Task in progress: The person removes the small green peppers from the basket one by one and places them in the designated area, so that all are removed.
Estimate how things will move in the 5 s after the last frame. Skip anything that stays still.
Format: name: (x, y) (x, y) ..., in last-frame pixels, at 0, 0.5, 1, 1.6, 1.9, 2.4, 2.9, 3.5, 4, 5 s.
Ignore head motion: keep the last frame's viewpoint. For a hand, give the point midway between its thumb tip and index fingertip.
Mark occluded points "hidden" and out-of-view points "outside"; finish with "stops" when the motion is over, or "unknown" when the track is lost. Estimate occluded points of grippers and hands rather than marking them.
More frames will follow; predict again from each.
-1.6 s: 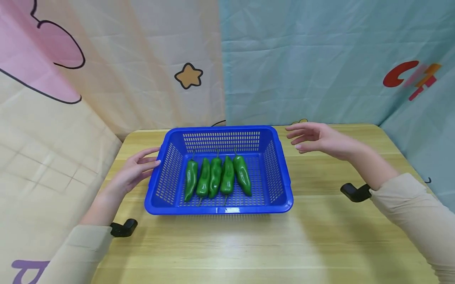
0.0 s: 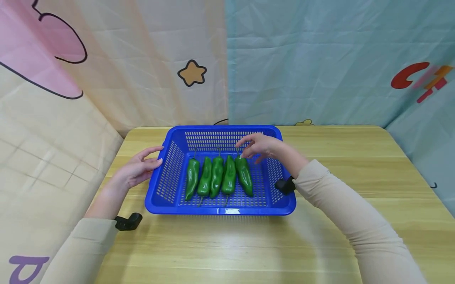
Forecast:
green pepper: (244, 174) (244, 174) (244, 176) (244, 177) (242, 175) (239, 171) (239, 165) (243, 157) (256, 148) (301, 144)
right hand: (238, 152) (238, 164) (238, 166) (235, 168) (235, 165) (234, 160) (235, 153) (240, 143) (255, 134) (301, 128)

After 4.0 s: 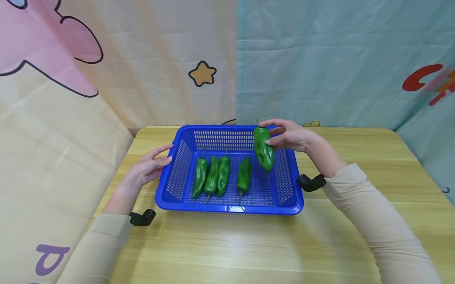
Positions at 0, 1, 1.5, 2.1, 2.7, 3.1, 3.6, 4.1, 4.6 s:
green pepper: (264, 148) (309, 145) (308, 156) (302, 156) (301, 153) (301, 150) (299, 147) stops
right hand: (262, 134) (309, 129) (309, 143) (301, 146) (299, 142) (302, 139) (304, 137) (308, 130) (292, 136)

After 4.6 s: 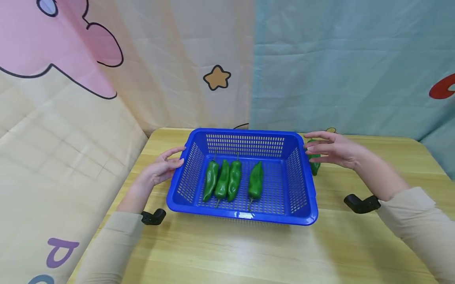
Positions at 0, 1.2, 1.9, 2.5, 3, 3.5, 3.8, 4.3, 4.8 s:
right hand: (307, 142) (261, 149) (252, 159) (256, 169) (252, 174) (249, 177) (249, 176) (246, 174) (245, 172)

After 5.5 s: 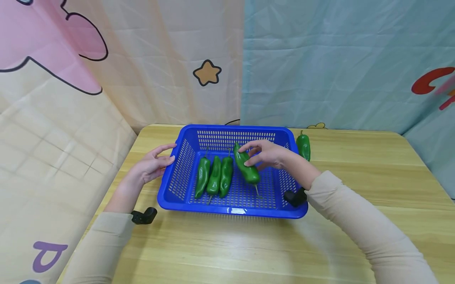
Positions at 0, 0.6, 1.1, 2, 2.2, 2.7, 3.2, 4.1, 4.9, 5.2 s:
green pepper: (246, 165) (256, 156) (271, 156) (297, 154) (304, 153) (311, 157) (321, 162) (323, 167) (317, 157) (317, 152)
right hand: (241, 159) (252, 149) (268, 148) (296, 144) (302, 143) (313, 148) (322, 153) (321, 158) (316, 149) (315, 146)

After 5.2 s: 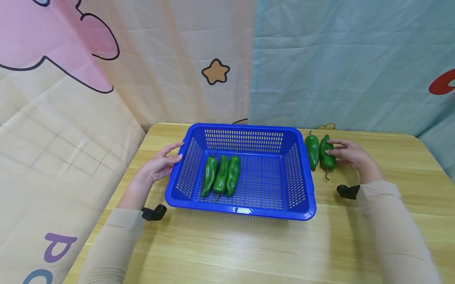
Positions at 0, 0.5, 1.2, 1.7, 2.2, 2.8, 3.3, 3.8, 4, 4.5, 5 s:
right hand: (325, 147) (324, 145) (331, 137) (316, 135) (295, 139) (271, 140) (250, 146) (235, 159) (234, 163) (230, 167) (228, 169)

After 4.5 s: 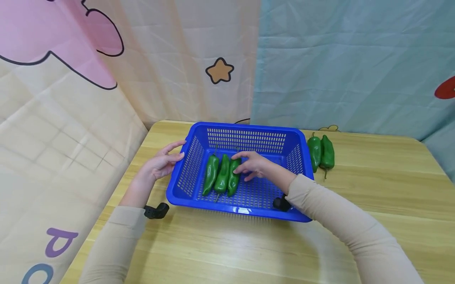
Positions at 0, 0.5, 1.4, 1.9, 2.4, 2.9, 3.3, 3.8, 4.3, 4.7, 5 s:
green pepper: (234, 177) (235, 177) (239, 176) (240, 172) (240, 161) (244, 153) (253, 145) (266, 137) (280, 134) (295, 133) (305, 133)
right hand: (231, 166) (229, 168) (234, 168) (236, 164) (238, 152) (244, 144) (254, 137) (267, 128) (284, 125) (299, 125) (309, 125)

